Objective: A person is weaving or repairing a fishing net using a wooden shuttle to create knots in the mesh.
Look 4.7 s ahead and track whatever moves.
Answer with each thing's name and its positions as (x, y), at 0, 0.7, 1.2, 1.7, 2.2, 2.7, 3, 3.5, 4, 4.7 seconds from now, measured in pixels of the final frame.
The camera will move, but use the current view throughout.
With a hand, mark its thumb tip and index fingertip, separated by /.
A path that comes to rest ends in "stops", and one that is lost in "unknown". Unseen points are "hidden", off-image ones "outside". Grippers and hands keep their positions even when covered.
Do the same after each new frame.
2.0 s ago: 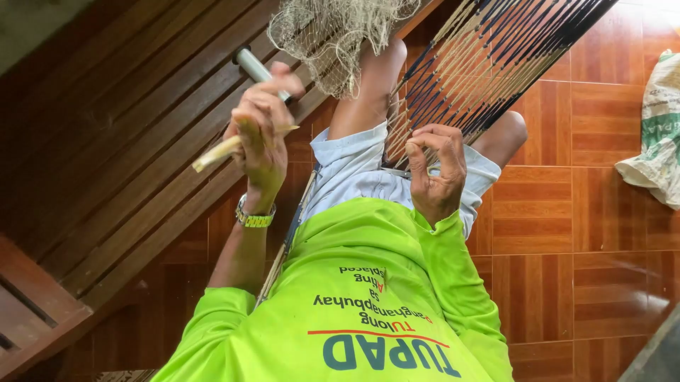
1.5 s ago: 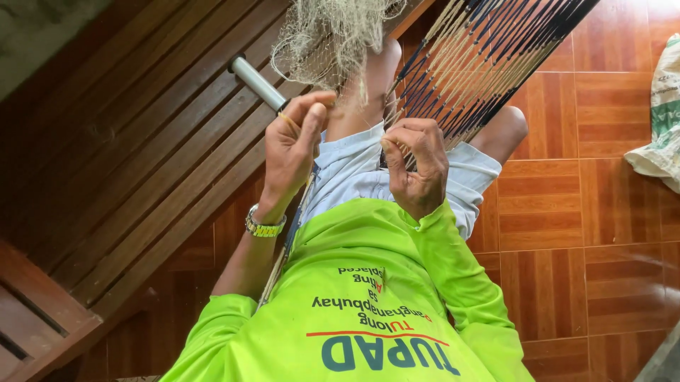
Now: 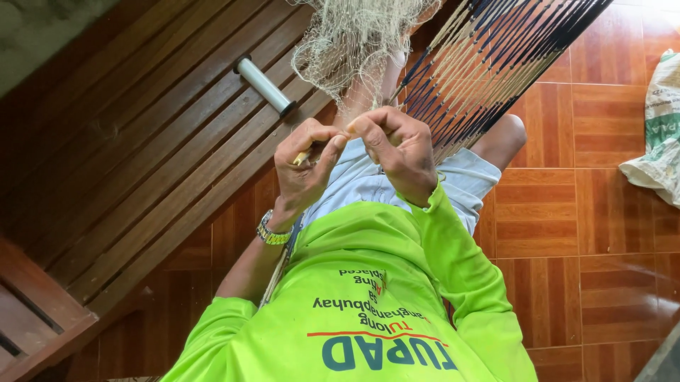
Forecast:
wooden netting shuttle: (306, 154) (299, 143) (316, 166) (300, 161) (306, 149) (312, 146) (318, 148) (332, 159) (339, 162) (378, 157)
white fishing net: (348, 45) (350, 48) (350, 50) (345, 47) (349, 46) (352, 44) (358, 50) (364, 51) (371, 47) (367, 38)
left hand: (345, 135)/(348, 135) (342, 135)/(342, 143) (343, 140)/(349, 138) (336, 140)/(341, 138) (348, 145)/(350, 151) (350, 144)/(350, 152) (361, 145)/(360, 150) (378, 152)/(379, 152) (376, 151)/(381, 144) (347, 132)/(396, 118)
right hand: (359, 124)/(353, 131) (344, 134)/(334, 123) (359, 141)/(359, 142) (358, 123)/(349, 128) (364, 142)/(354, 133) (361, 141)/(355, 136) (386, 145)/(382, 145) (385, 154)/(386, 144) (418, 128)/(412, 128) (362, 183)/(369, 165)

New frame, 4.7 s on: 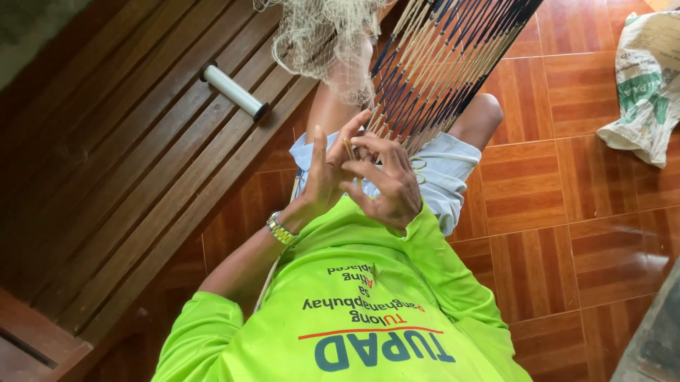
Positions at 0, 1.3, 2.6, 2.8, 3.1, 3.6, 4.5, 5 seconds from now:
wooden netting shuttle: (352, 155) (394, 145) (397, 149) (399, 155) (373, 147) (393, 138) (394, 140) (433, 141)
white fishing net: (324, 38) (317, 16) (296, 15) (287, 31) (293, 22) (300, 21) (314, 27) (305, 29)
left hand: (316, 133)/(365, 114) (327, 146)/(318, 184) (223, 112)/(278, 70) (214, 129)/(287, 74) (218, 135)/(303, 91) (265, 116)/(275, 101) (278, 117)/(292, 122) (291, 117)/(295, 116)
right hand: (338, 182)/(343, 163) (389, 149)/(386, 140) (385, 153)/(382, 136) (380, 152)/(377, 139) (378, 123)/(347, 130) (392, 109)/(385, 105) (390, 113)/(388, 111) (434, 135)/(418, 118)

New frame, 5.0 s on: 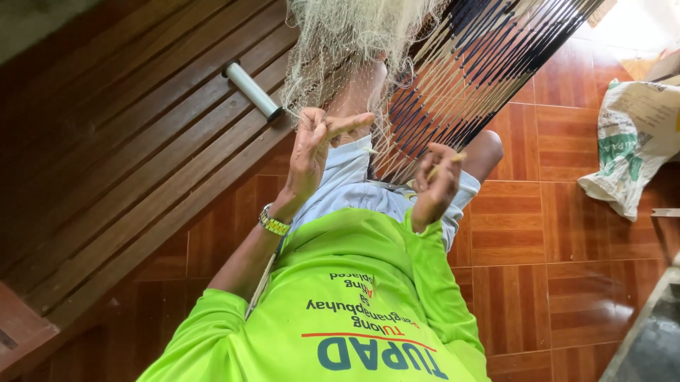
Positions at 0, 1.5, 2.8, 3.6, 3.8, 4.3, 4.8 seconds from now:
wooden netting shuttle: (443, 166) (536, 175) (507, 197) (397, 167) (376, 152) stops
white fishing net: (348, 48) (349, 43) (337, 57) (348, 55) (347, 55) (357, 63) (353, 62)
left hand: (321, 124)/(324, 123) (324, 121)/(316, 119) (313, 124)/(305, 121) (317, 123)/(324, 125) (318, 124)/(326, 127) (327, 130)/(335, 133) (330, 130)/(336, 133)
right hand: (445, 160)/(431, 143) (538, 187)/(544, 157) (505, 208)/(510, 180) (396, 162)/(382, 151) (377, 154)/(366, 143) (369, 150)/(361, 139) (368, 149)/(361, 141)

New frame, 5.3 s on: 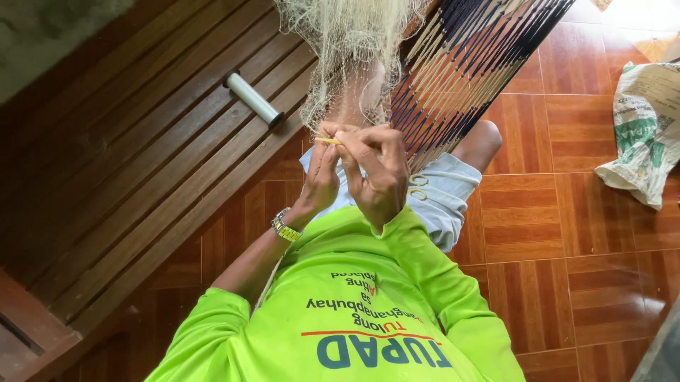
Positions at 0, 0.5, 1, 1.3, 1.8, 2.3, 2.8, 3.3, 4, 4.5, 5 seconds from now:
wooden netting shuttle: (351, 146) (462, 137) (533, 179) (613, 197) (569, 162) (529, 132) (493, 104) (364, 134) (356, 137) (466, 147) (489, 153)
white fishing net: (351, 51) (339, 53) (340, 52) (334, 55) (327, 54) (330, 42) (325, 44) (331, 42) (332, 43) (334, 46) (329, 48)
left hand: (342, 144)/(355, 143) (311, 121)/(322, 128) (323, 134)/(308, 129) (331, 136)/(311, 130) (336, 127)/(307, 127) (318, 111)/(343, 121) (318, 99)/(325, 121) (321, 101)/(331, 122) (330, 104)/(337, 130) (322, 111)/(332, 118) (323, 109)/(335, 117)
right hand: (340, 144)/(340, 133) (468, 132)/(457, 127) (523, 188)/(515, 196) (625, 206)/(637, 182) (662, 192)/(645, 218) (667, 61)/outside (500, 113)/(479, 99) (370, 135)/(355, 125) (346, 137)/(354, 103) (496, 149)/(471, 112) (450, 129)/(443, 113)

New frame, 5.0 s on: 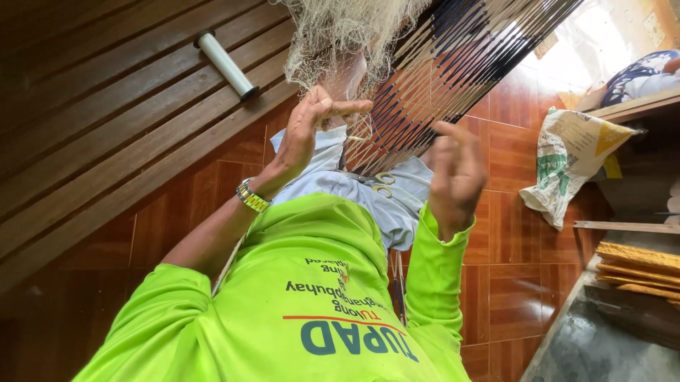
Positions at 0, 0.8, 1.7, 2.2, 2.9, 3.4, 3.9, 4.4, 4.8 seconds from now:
wooden netting shuttle: (479, 166) (498, 177) (435, 192) (442, 209) (430, 214) (385, 177) (386, 143) (363, 129) (364, 127)
left hand: (327, 99)/(336, 109) (326, 100)/(334, 109) (328, 103)/(334, 112) (338, 112)/(328, 118) (349, 123)/(330, 121) (323, 98)/(335, 113) (318, 98)/(333, 113) (326, 103)/(340, 119) (329, 108)/(342, 125)
right hand: (442, 140)/(437, 125) (537, 177)/(513, 187) (406, 192)/(390, 182) (414, 197)/(399, 185) (402, 201)/(384, 190) (393, 181)/(376, 155) (387, 148)/(374, 125) (359, 129)/(354, 115) (360, 125)/(355, 113)

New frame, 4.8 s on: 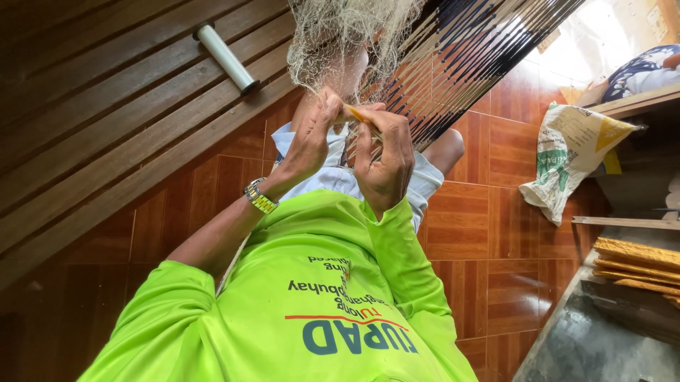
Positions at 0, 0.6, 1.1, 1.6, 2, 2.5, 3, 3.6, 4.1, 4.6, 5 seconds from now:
wooden netting shuttle: (369, 123) (367, 124) (369, 125) (368, 126) (374, 129) (367, 127) (354, 131) (445, 136) (468, 181) (503, 174) (498, 178)
white fishing net: (348, 40) (357, 39) (356, 39) (356, 40) (353, 41) (355, 40) (354, 44) (351, 52) (344, 61) stops
left hand: (333, 103)/(346, 121) (334, 106)/(345, 126) (333, 103)/(343, 123) (330, 102)/(343, 120) (330, 97)/(342, 118) (330, 101)/(341, 123) (336, 103)/(348, 130) (350, 114)/(343, 116) (336, 123)/(325, 116) (339, 124)/(325, 121) (335, 122)/(326, 122)
right hand: (364, 122)/(360, 109) (362, 124)/(360, 111) (366, 126)/(364, 116) (366, 126)/(364, 118) (371, 128)/(369, 120) (366, 128)/(363, 119) (339, 127)/(344, 118) (492, 142)/(492, 136) (446, 190)/(436, 169) (543, 160)/(520, 175) (550, 157)/(534, 164)

